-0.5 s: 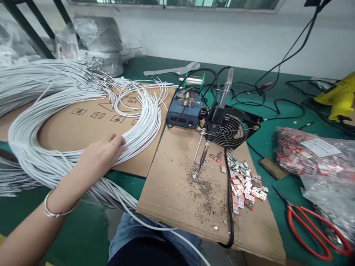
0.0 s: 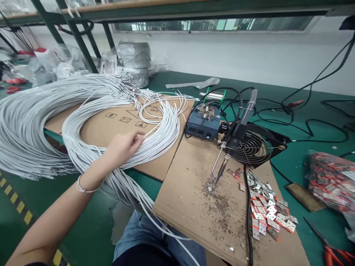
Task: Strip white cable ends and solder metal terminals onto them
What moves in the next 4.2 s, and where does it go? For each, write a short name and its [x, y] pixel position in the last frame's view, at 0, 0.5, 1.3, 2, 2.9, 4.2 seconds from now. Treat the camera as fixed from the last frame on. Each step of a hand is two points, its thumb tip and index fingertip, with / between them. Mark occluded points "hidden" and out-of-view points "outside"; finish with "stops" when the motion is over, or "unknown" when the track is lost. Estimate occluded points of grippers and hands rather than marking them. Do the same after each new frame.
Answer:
white cable: [139, 138] [223, 252] [192, 256] [187, 251] [189, 239] [188, 243]
left hand: [142, 138]/[143, 139] [215, 259]/outside outside [206, 262]/outside [202, 238]/[198, 248] [199, 244]/[201, 252]

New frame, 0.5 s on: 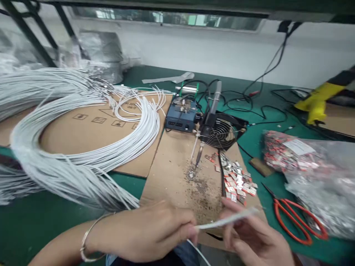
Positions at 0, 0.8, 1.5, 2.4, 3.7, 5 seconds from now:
white cable: [202, 226] [179, 239] [174, 236] [175, 224] [174, 228] [176, 221]
left hand: [196, 234]/[195, 253] [195, 247]/[189, 254] [191, 240]/[188, 251] [186, 220]/[184, 230] [183, 226]/[186, 233] [189, 219]/[185, 225]
right hand: [228, 243]/[222, 208] [214, 211]/[221, 235] [187, 234]/[188, 245] [219, 215]/[222, 223] [186, 228]/[184, 226] [187, 215]/[193, 231]

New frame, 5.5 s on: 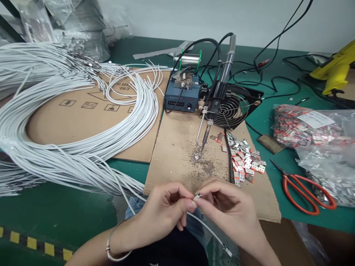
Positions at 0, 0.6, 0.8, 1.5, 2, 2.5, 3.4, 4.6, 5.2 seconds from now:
white cable: [186, 205] [182, 205] [181, 205] [174, 204] [151, 178] [164, 169] [170, 170] [170, 168] [174, 165]
small metal terminal: hidden hidden hidden hidden hidden [218, 154] [202, 161] [203, 152] [203, 150]
left hand: [202, 203]/[192, 207] [196, 204]/[187, 210] [195, 201]/[185, 206] [193, 202]/[179, 209] [183, 166]/[178, 170] [196, 156]/[194, 160] [198, 159]/[198, 164] [197, 154]/[198, 157] [198, 154]/[195, 160]
right hand: [194, 198]/[198, 202] [222, 183]/[227, 194] [190, 201]/[193, 200] [206, 197]/[202, 191] [246, 141]/[243, 143] [218, 156]/[217, 160] [200, 163]/[203, 166] [202, 154]/[202, 154] [202, 152]/[203, 152]

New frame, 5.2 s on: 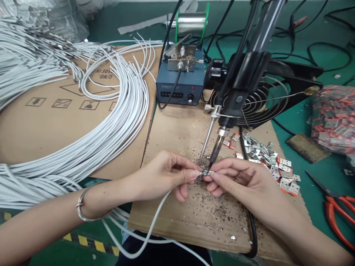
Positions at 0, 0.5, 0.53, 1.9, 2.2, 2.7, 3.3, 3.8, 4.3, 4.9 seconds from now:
white cable: [166, 196] [167, 195] [167, 195] [167, 195] [165, 194] [164, 196] [165, 196] [167, 199] [171, 207] [171, 208]
small metal terminal: [209, 173] [208, 171] [208, 171] [208, 174] [207, 173] [209, 174] [208, 173] [208, 176] [210, 190] [209, 189]
left hand: [201, 176]/[197, 188] [201, 174]/[200, 184] [201, 174]/[199, 184] [201, 178]/[206, 184] [202, 177]/[204, 184] [204, 177]/[205, 186] [203, 175]/[203, 185] [204, 183]/[203, 186] [208, 194]/[205, 202] [208, 194]/[205, 201]
right hand: [207, 177]/[209, 176] [207, 174]/[208, 174] [207, 174]/[209, 174] [208, 177]/[207, 177] [209, 173]/[207, 174] [213, 174]/[208, 177] [210, 174]/[208, 174] [210, 177]/[208, 177] [221, 196]/[211, 195] [221, 195]/[210, 195]

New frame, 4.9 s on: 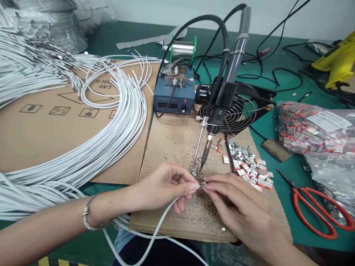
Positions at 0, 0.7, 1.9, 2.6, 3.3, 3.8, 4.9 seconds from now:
white cable: [171, 204] [159, 230] [145, 250] [147, 248] [141, 256] [139, 260] [143, 239]
small metal terminal: [203, 185] [207, 222] outside outside outside outside [198, 247]
brown cleaning sponge: [277, 150] [277, 150] [207, 180] [217, 180] [203, 181] [215, 189] [217, 179]
left hand: [202, 189]/[200, 195] [200, 220]/[193, 230] outside outside outside outside [186, 264]/[181, 248]
right hand: [212, 189]/[203, 190] [275, 144]/[275, 143] [217, 185]/[212, 186] [218, 172]/[218, 177] [212, 183]/[211, 192] [216, 185]/[214, 191] [221, 176]/[220, 179]

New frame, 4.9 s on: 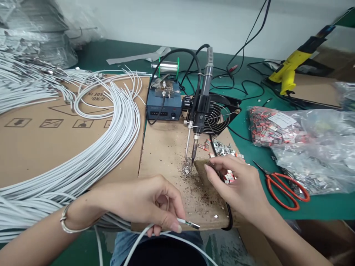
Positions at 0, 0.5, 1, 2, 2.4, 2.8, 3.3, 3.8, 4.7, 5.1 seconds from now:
white cable: [149, 228] [147, 222] [150, 214] [163, 190] [166, 189] [166, 190] [167, 197] stops
small metal terminal: [195, 225] [194, 219] [194, 200] [193, 171] [192, 167] [192, 166] [196, 176] [194, 181] stops
brown cleaning sponge: [206, 171] [202, 177] [242, 141] stops
left hand: [186, 239]/[182, 230] [185, 229]/[179, 224] [189, 203]/[186, 208] [190, 175]/[188, 180] [190, 171]/[188, 176] [189, 170]/[186, 174] [193, 177]/[190, 184] [194, 181]/[189, 188] [198, 181]/[190, 188] [197, 183]/[189, 188]
right hand: [209, 168]/[208, 171] [207, 175]/[205, 177] [255, 146]/[268, 136] [192, 170]/[194, 173] [194, 169]/[194, 170] [193, 167]/[194, 169] [203, 173]/[199, 172] [202, 184]/[197, 186] stops

